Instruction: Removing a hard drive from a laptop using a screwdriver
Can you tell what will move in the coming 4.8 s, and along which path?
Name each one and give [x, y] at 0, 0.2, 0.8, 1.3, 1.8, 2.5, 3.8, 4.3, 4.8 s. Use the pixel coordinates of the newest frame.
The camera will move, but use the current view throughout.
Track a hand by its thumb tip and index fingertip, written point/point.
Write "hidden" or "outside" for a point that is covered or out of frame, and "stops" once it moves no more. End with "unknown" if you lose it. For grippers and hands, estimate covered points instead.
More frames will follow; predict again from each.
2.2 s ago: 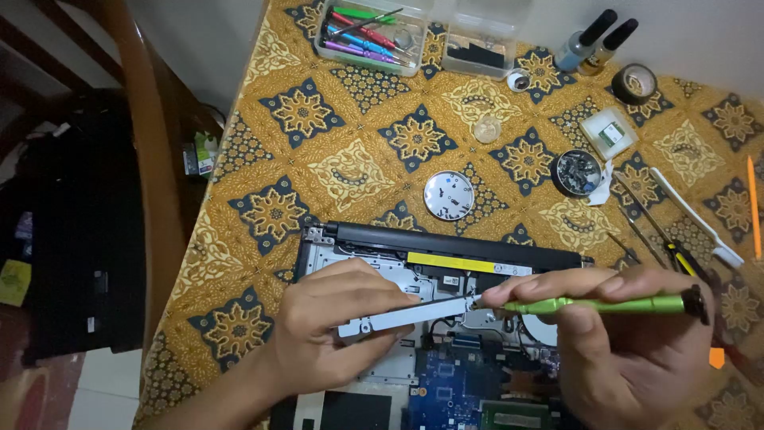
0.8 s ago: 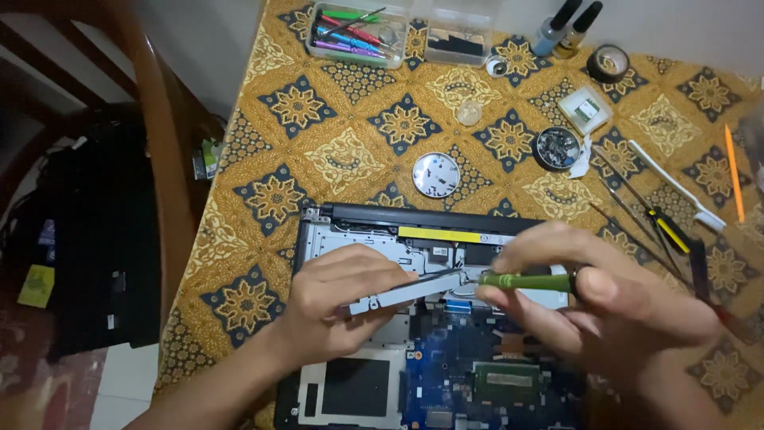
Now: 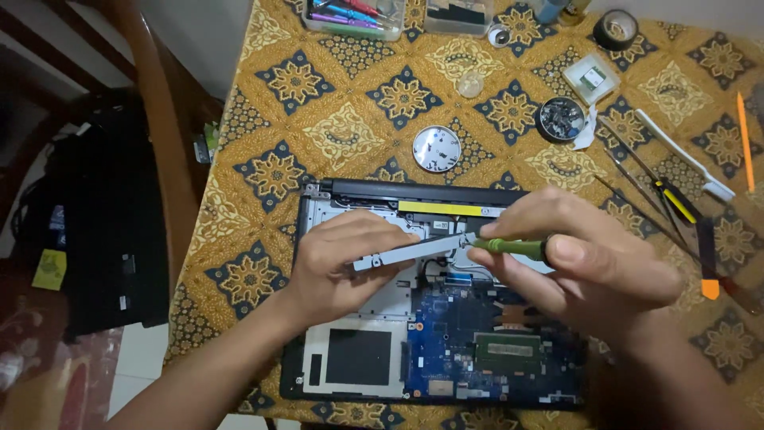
hard drive in metal bracket: [412, 251] [408, 250] [408, 254] [414, 263] [415, 258] [408, 263] [414, 291] [362, 222] [356, 211]
green screwdriver: [516, 247] [512, 251] [515, 246] [538, 243] [537, 247] [534, 247] [485, 202] [537, 126] [502, 83]
left hand: [408, 263]/[418, 244] [406, 261]/[415, 239] [408, 266]/[416, 242] [413, 274]/[421, 251] [414, 273]/[420, 252] [404, 276]/[417, 251] [405, 281]/[422, 264] [353, 205]/[367, 191] [352, 188]/[365, 173]
right hand: [481, 260]/[556, 243] [485, 262]/[565, 264] [510, 271]/[568, 237] [491, 251]/[607, 227] [509, 272]/[590, 216] [551, 250]/[501, 235] [463, 267]/[454, 258] [499, 172]/[491, 161] [491, 120]/[466, 112]

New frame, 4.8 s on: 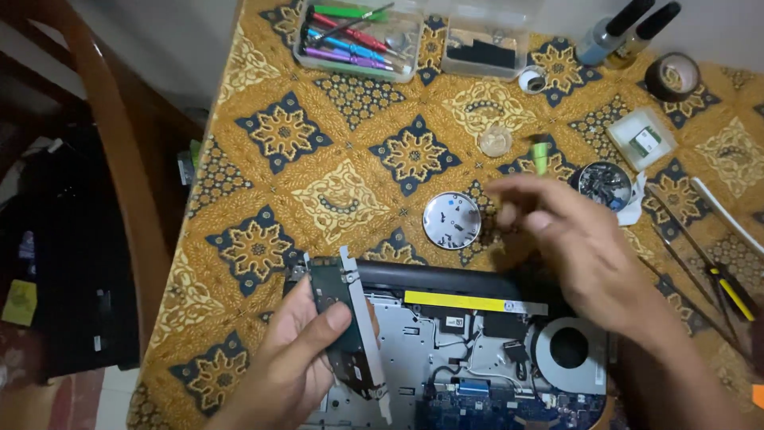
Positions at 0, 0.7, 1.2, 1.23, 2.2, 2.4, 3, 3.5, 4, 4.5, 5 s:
hard drive in metal bracket: [349, 328] [348, 326] [348, 331] [349, 333] [348, 326] [350, 326] [354, 327] [353, 326] [349, 329] [356, 338] [355, 356]
green screwdriver: [540, 167] [526, 213] [543, 213] [547, 212] [495, 386] [482, 390] [488, 382] [470, 394] [453, 423] outside outside
left hand: [343, 306]/[362, 266] [342, 303]/[356, 257] [328, 301]/[353, 270] [329, 303]/[354, 279] [353, 344]/[365, 268] [354, 344]/[365, 268] [357, 345]/[372, 275] [355, 342]/[369, 271] [355, 346]/[371, 274] [361, 360]/[379, 282] [365, 380]/[382, 306]
right hand: [523, 214]/[490, 193] [491, 229]/[490, 211] [510, 228]/[517, 200] [510, 232]/[522, 200] [529, 365]/[434, 387] [492, 384]/[494, 390] [530, 377]/[485, 403] [532, 376]/[422, 383] outside/[485, 429] outside/[402, 427] outside

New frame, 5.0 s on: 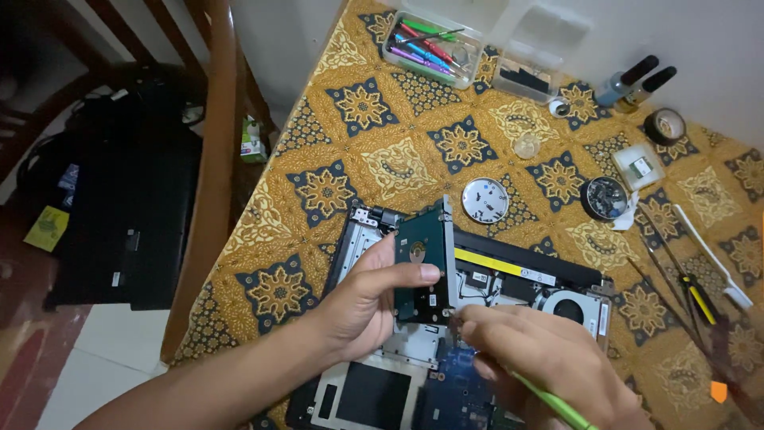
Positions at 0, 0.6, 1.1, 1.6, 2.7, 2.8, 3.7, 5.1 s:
hard drive in metal bracket: [424, 265] [429, 273] [427, 273] [424, 272] [442, 289] stops
green screwdriver: [549, 400] [594, 360] [576, 353] [570, 348] [538, 359] [538, 361] [549, 361] [520, 362]
left hand: [436, 275]/[446, 235] [437, 283]/[448, 249] [435, 283]/[451, 248] [437, 284]/[445, 235] [460, 309]/[450, 251] [462, 311]/[453, 253] [467, 310]/[455, 252] [464, 305]/[446, 244]
right hand: [477, 364]/[465, 343] [663, 363]/[521, 313] [666, 342]/[510, 310] [516, 318]/[523, 299] [557, 387]/[548, 377] [565, 389]/[550, 381] [544, 379]/[540, 357] [526, 375]/[527, 368]

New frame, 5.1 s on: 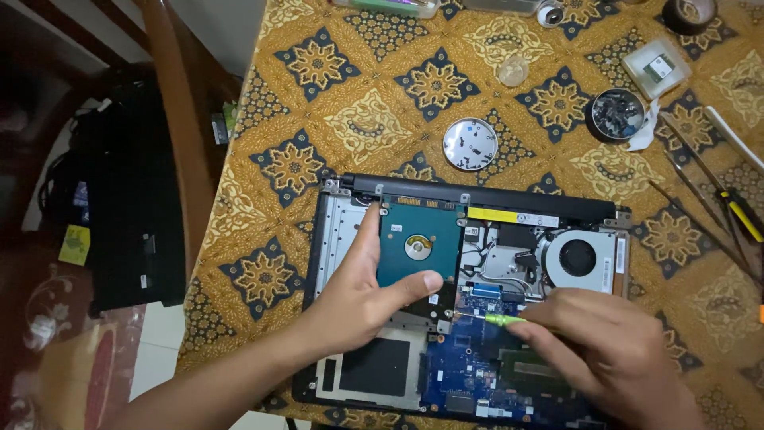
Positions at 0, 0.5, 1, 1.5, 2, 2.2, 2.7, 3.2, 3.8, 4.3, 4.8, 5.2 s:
hard drive in metal bracket: [418, 259] [417, 258] [414, 260] [418, 267] [429, 278] [431, 280] [460, 303] [478, 288] [499, 316] [518, 332] [516, 339] [518, 344]
green screwdriver: [511, 321] [527, 332] [499, 330] [491, 335] [502, 348] [506, 346] [565, 298] [598, 279] [583, 285] [589, 272] [581, 277] [576, 276]
left hand: [435, 271]/[418, 205] [433, 275]/[388, 192] [434, 274]/[422, 203] [437, 281]/[424, 207] [443, 298]/[410, 213] [445, 303]/[398, 214] [453, 323]/[462, 270] [458, 323]/[466, 275] [459, 364]/[453, 320] [439, 376]/[440, 362] [451, 378]/[442, 344] [450, 385]/[446, 349]
right hand: [518, 335]/[520, 327] [501, 353]/[506, 315] [495, 349]/[495, 324] [495, 350]/[486, 338] [490, 353]/[488, 355] [491, 343]/[498, 376] [488, 346]/[507, 304] [509, 314]/[573, 306] [506, 316]/[516, 289] [516, 320]/[496, 301] [516, 315]/[551, 305] [525, 317]/[549, 306]

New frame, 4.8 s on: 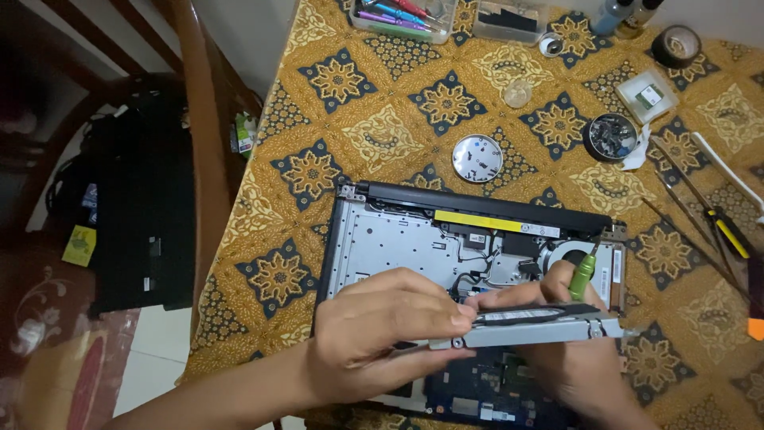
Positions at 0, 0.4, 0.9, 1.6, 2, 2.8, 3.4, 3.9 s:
hard drive in metal bracket: [525, 326] [527, 331] [524, 323] [526, 357] [518, 342] [398, 362] [387, 365] [389, 368]
green screwdriver: [583, 275] [578, 273] [625, 316] [649, 341] [631, 311] [702, 291] [664, 317] [658, 315]
left hand: [469, 355]/[463, 320] [469, 360]/[467, 325] [463, 338]/[465, 300] [481, 358]/[497, 339] [477, 395]/[491, 336] [389, 396]/[419, 332] [383, 404]/[401, 350] [385, 409]/[399, 365]
right hand: [523, 309]/[554, 303] [532, 310]/[553, 303] [522, 344]/[574, 332] [548, 343]/[609, 349] [535, 338]/[596, 333] [587, 304]/[653, 316] [582, 314]/[634, 336] [577, 312]/[629, 338]

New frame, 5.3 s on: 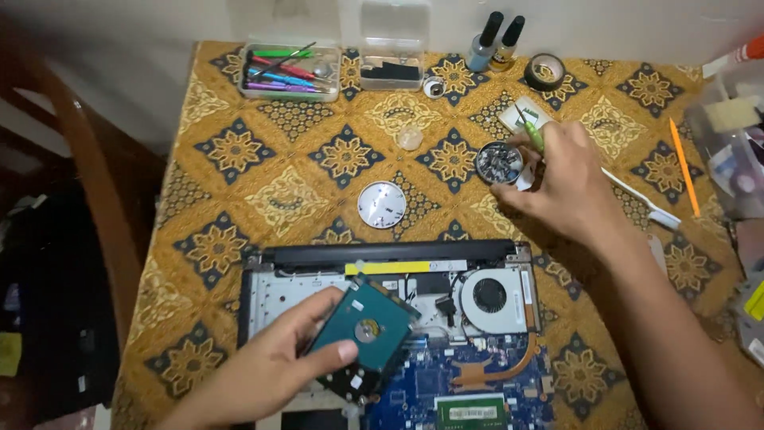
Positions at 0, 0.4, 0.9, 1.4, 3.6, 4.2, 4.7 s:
hard drive in metal bracket: [362, 340] [337, 343] [289, 350] [288, 338] hidden hidden hidden
green screwdriver: [534, 135] [550, 224] [551, 260] [526, 268] [541, 199] [545, 204] [548, 203]
round tin of screws: [499, 164] [475, 243] [452, 289] [439, 295] [468, 202] stops
left hand: [352, 338]/[369, 296] [349, 340]/[364, 337] [294, 338]/[309, 335] [296, 345]/[297, 322] unknown
right hand: [495, 192]/[520, 150] [476, 277]/[490, 211] [455, 320]/[526, 276] [455, 324]/[491, 277] [526, 195]/[524, 192] [530, 198]/[528, 198] [535, 195]/[534, 195]

